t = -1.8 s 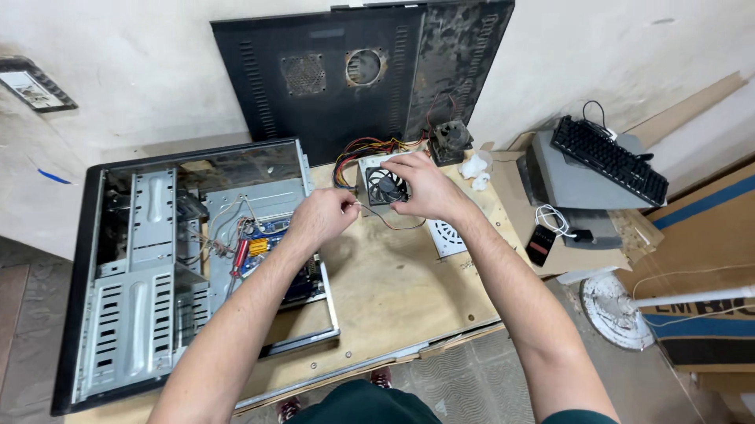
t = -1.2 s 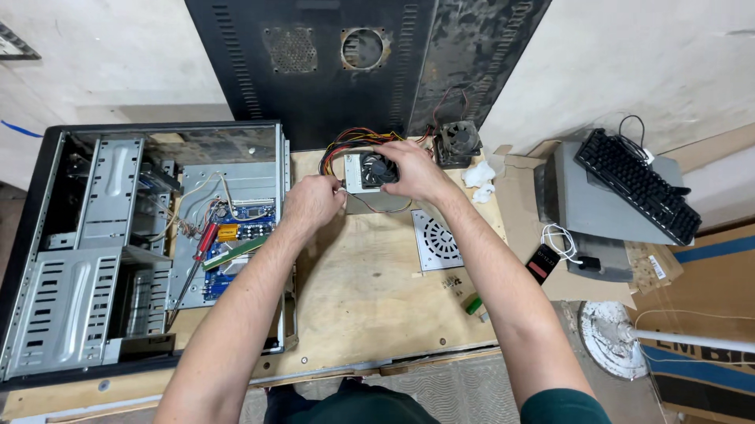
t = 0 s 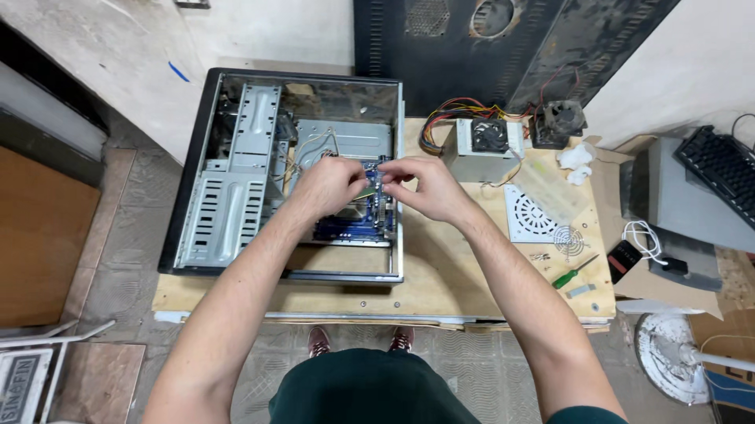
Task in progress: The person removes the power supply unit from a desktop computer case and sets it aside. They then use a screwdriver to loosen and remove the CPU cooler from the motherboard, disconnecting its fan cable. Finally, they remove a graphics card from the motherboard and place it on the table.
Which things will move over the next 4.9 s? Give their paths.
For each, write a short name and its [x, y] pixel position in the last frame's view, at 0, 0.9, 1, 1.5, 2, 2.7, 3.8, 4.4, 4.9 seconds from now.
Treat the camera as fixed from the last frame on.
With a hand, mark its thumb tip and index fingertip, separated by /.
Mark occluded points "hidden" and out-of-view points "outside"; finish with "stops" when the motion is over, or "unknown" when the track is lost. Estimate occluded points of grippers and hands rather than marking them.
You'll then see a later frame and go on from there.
green RAM stick: [366, 193] [329, 208] [330, 208] [345, 196] [365, 181] [526, 138] [511, 145] [524, 138] [517, 143]
left hand: [364, 183]/[361, 184] [316, 200]/[315, 199] [316, 199]/[316, 198] [317, 196]/[321, 188] [343, 171]/[348, 169] [442, 202]/[443, 191] [436, 203]/[435, 202] [450, 202]/[433, 204] [327, 183]/[316, 187]
right hand: [386, 189]/[376, 171] [355, 199]/[352, 199] [355, 198]/[351, 198] [350, 193]/[347, 196] [382, 185]/[391, 184] [532, 176]/[529, 170] [519, 168]/[520, 165] [514, 160]/[512, 167] [357, 189]/[359, 188]

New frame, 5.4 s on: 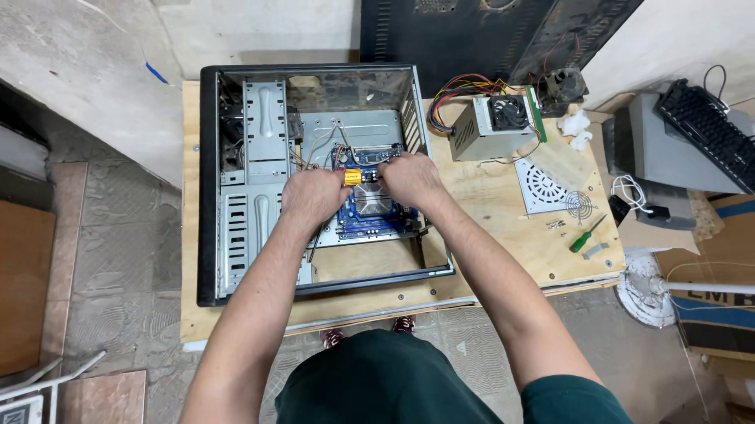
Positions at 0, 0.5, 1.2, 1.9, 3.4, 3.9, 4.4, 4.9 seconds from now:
right hand: [381, 179]/[384, 178] [380, 185]/[386, 186] [363, 177]/[383, 176] [386, 202]/[390, 185] [395, 198]/[395, 196] [394, 194]/[394, 194] [393, 190]/[392, 192] [393, 190]/[390, 190]

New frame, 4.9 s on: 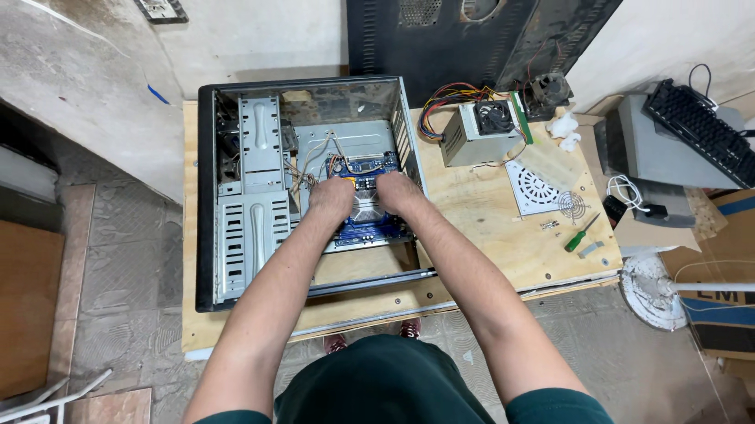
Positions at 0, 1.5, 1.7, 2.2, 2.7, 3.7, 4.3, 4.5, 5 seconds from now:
thin metal retention clip: hidden hidden hidden hidden [371, 143] [369, 161] stops
left hand: [344, 202]/[343, 199] [349, 210]/[351, 201] [354, 211]/[355, 204] [337, 184]/[335, 175] [346, 159]/[335, 136] [341, 163]/[336, 145] [338, 155]/[340, 153] [340, 156]/[341, 155] [344, 163]/[339, 148]
right hand: [386, 193]/[384, 194] [388, 192]/[389, 196] [389, 192]/[391, 196] [376, 168]/[374, 160] [397, 156]/[401, 138] [387, 177]/[395, 158] [385, 174]/[390, 165] [387, 172]/[389, 165] [394, 169]/[386, 176]

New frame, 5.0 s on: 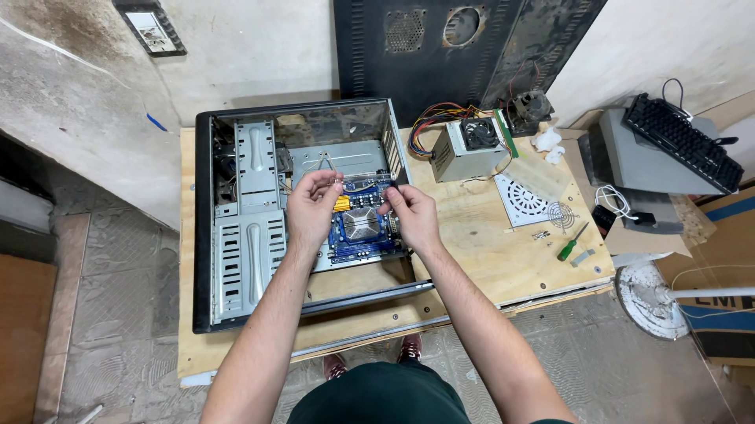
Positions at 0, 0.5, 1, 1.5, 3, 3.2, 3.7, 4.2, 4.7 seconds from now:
thin metal retention clip: [362, 181] [360, 180] [364, 187] [365, 189] [387, 208] [431, 204] [484, 202] [468, 192] [462, 185]
left hand: [340, 185]/[335, 170] [336, 181]/[332, 166] [352, 192]/[351, 183] [350, 193]/[353, 189] [374, 205]/[379, 203] [386, 201]/[389, 198] [448, 212]/[445, 211] stops
right hand: [388, 188]/[381, 196] [389, 187]/[381, 195] [375, 197]/[371, 205] [385, 194]/[386, 180] [407, 198]/[404, 194] [450, 187]/[447, 185] [506, 193]/[506, 200] [486, 193]/[489, 202] [475, 188]/[480, 196]

